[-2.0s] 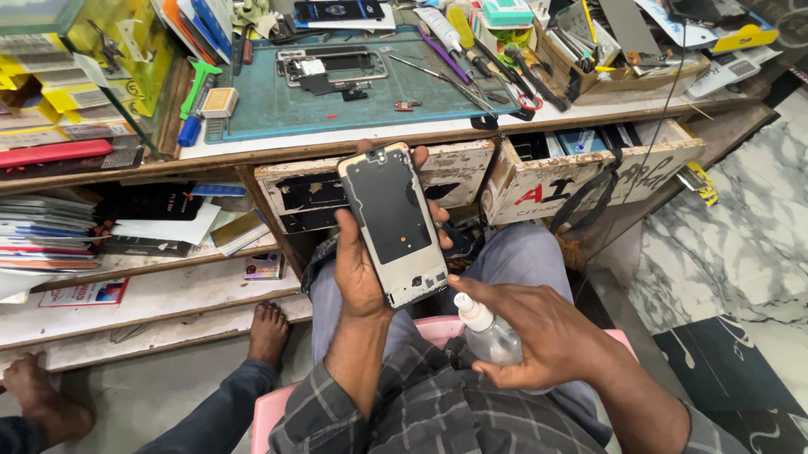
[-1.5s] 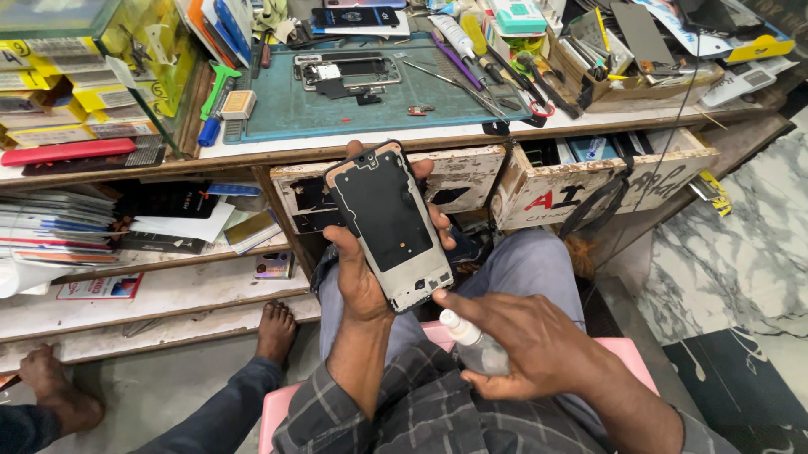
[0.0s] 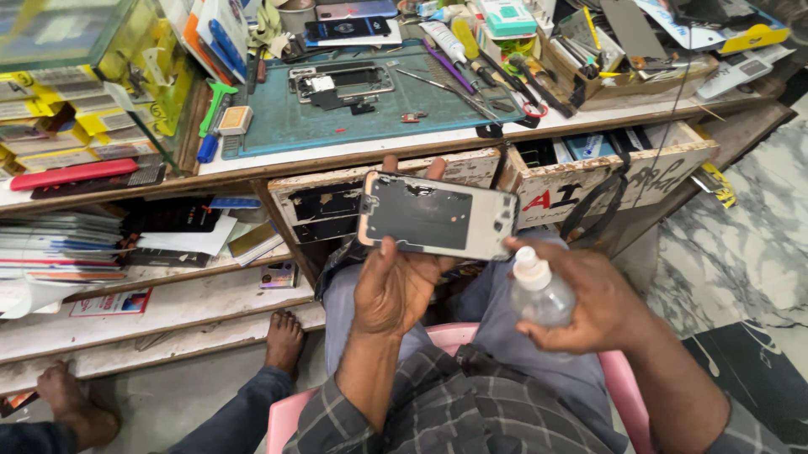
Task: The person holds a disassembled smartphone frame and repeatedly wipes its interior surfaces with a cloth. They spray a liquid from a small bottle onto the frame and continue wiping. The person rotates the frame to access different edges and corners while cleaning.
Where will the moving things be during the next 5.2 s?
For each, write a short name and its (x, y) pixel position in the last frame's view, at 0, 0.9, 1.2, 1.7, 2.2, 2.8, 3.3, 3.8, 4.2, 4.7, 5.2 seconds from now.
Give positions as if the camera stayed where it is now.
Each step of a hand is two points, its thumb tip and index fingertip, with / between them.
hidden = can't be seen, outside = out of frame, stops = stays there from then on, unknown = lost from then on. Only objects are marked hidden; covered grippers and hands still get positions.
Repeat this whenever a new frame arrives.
smartphone frame: (438, 217) (474, 232) (477, 234) (481, 235) (479, 231) (479, 231) (472, 223) (459, 219) (463, 219) (464, 220) (474, 223)
clear spray bottle: (543, 298) (585, 275) (578, 284) (576, 292) (549, 312) (516, 339) (504, 340) (494, 351) (497, 350) (508, 348) (561, 299)
left hand: (384, 237)/(385, 162) (445, 246)/(464, 223) (453, 248)/(468, 222) (455, 250)/(472, 224) (452, 246)/(467, 216) (455, 246)/(473, 223) (442, 237)/(464, 219) (431, 233)/(451, 214) (433, 234)/(456, 216) (435, 233)/(458, 216) (444, 240)/(465, 220)
right hand: (524, 330)/(512, 241) (556, 288)/(572, 194) (547, 291)/(550, 212) (545, 298)/(549, 218) (521, 325)/(516, 244) (490, 357)/(475, 274) (478, 362)/(461, 271) (479, 374)/(444, 278) (481, 372)/(446, 278) (490, 372)/(458, 281) (528, 312)/(521, 216)

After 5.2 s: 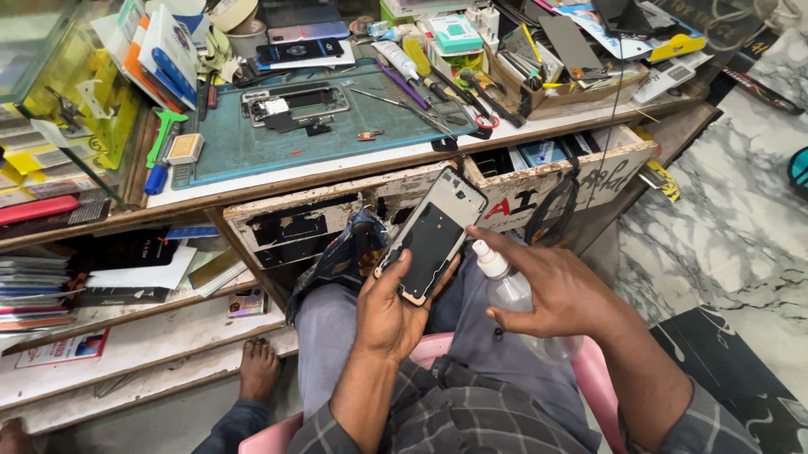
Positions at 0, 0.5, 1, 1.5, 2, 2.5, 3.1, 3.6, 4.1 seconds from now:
smartphone frame: (432, 235) (437, 245) (441, 259) (421, 245) (404, 274) (433, 304) (435, 307) (435, 307) (432, 300)
clear spray bottle: (520, 303) (542, 292) (538, 307) (522, 328) (537, 318) (516, 303) (518, 306) (518, 308) (514, 321)
left hand: (403, 254)/(424, 232) (410, 257)/(427, 237) (395, 251)/(432, 236) (416, 272)/(406, 211) (361, 238)/(428, 248) (413, 252)/(463, 282) (418, 255)/(465, 286) (417, 255)/(468, 273) (411, 251)/(460, 278)
right hand: (491, 318)/(476, 224) (515, 301)/(500, 209) (518, 324)/(501, 239) (502, 341)/(484, 251) (513, 336)/(507, 234) (491, 311)/(485, 236) (490, 313)/(483, 244) (494, 318)/(482, 244) (490, 337)/(474, 264)

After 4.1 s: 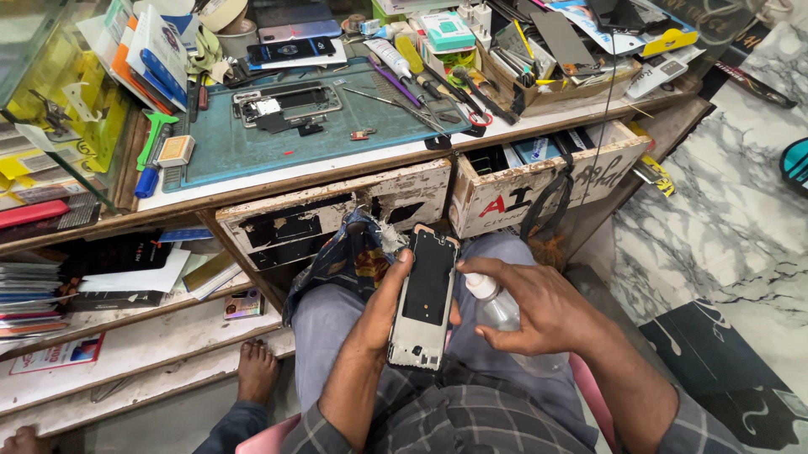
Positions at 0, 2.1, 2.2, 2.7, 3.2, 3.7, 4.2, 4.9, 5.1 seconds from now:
smartphone frame: (424, 299) (396, 360) (401, 362) (401, 371) (391, 343) (391, 344) (398, 352) (399, 352) (403, 358)
small metal scraper blade: (448, 117) (448, 117) (448, 117) (437, 185) (429, 238) (413, 298) (405, 304) (389, 314) (371, 319)
left hand: (403, 250)/(453, 276) (363, 328)/(426, 332) (367, 335)/(429, 337) (368, 340)/(428, 339) (352, 309)/(418, 309) (353, 310)/(414, 304) (358, 313)/(421, 319) (344, 319)/(403, 308) (351, 324)/(400, 310)
right hand: (483, 336)/(466, 262) (472, 108)/(481, 104) (461, 142)/(463, 134) (438, 188)/(440, 182) (429, 238)/(434, 227) (425, 305)/(422, 294) (419, 315)/(415, 301) (397, 323)/(397, 310) (381, 328)/(383, 316)

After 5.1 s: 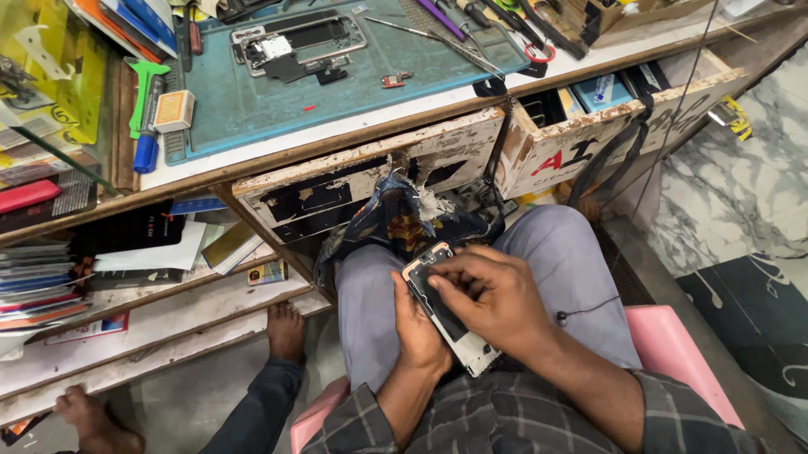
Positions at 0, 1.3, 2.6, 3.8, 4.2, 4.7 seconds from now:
small metal scraper blade: (425, 275) (417, 283) (417, 286) (417, 297) (428, 312) (447, 277)
left hand: (391, 273)/(446, 257) (399, 287)/(450, 269) (397, 286)/(453, 268) (404, 275)/(464, 267) (399, 274)/(461, 266) (399, 279)/(456, 272)
right hand: (436, 284)/(437, 269) (427, 292)/(433, 287) (427, 292)/(428, 281) (436, 314)/(425, 296) (443, 317)/(434, 303) (455, 284)/(454, 271)

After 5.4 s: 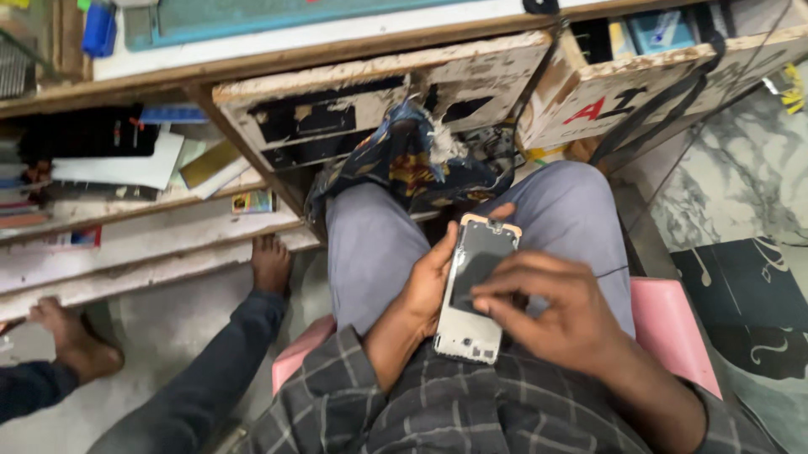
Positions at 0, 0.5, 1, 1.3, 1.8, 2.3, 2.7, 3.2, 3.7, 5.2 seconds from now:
small metal scraper blade: (471, 298) (447, 333) (446, 332) (452, 311) (463, 277) (480, 242) (491, 226) (493, 226) (477, 258) (445, 357)
left hand: (450, 217)/(506, 210) (459, 222)/(520, 230) (460, 224)/(516, 230) (459, 225)/(511, 230) (460, 225)/(521, 230) (458, 231)/(515, 267) (460, 232)/(515, 265) (463, 232)/(516, 267) (455, 227)/(515, 226) (452, 224)/(513, 225)
right hand: (483, 306)/(478, 289) (459, 343)/(459, 333) (457, 340)/(461, 331) (462, 321)/(465, 307) (474, 285)/(479, 271) (490, 250)/(495, 242) (500, 231)/(504, 225) (505, 229)/(508, 228) (487, 267)/(493, 259) (457, 372)/(462, 357)

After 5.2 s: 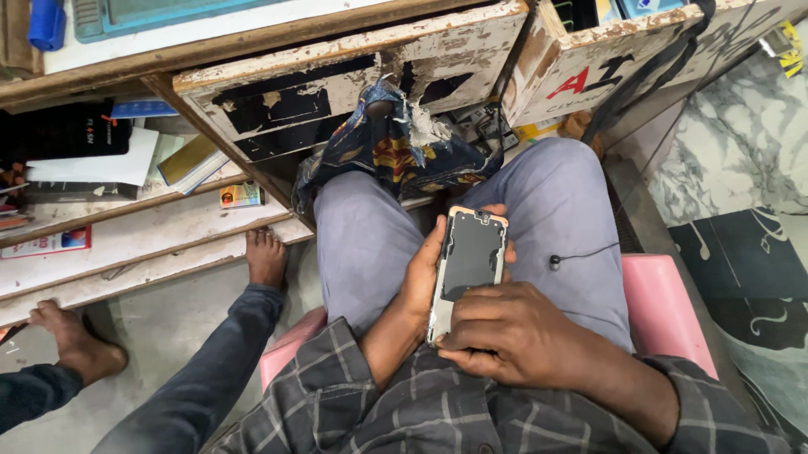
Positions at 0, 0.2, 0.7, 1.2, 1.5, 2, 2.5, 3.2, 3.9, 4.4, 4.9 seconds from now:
small metal scraper blade: (436, 348) (436, 346) (439, 312) (432, 350) (438, 336) (438, 342) (447, 344) hidden hidden hidden hidden
left hand: (439, 213)/(501, 211) (441, 214)/(502, 212) (442, 217)/(501, 215) (441, 214)/(503, 213) (443, 214)/(508, 217) (447, 216)/(509, 218) (448, 216)/(510, 219) (451, 219)/(510, 225) (457, 221)/(513, 228) stops
right hand: (448, 362)/(453, 347) (449, 356)/(451, 343) (451, 329)/(451, 316) (445, 359)/(443, 346) (451, 347)/(449, 335) (451, 351)/(449, 338) (459, 354)/(457, 340) (454, 351)/(453, 340) (469, 354)/(466, 342) (460, 340)/(454, 330) (454, 340)/(450, 327)

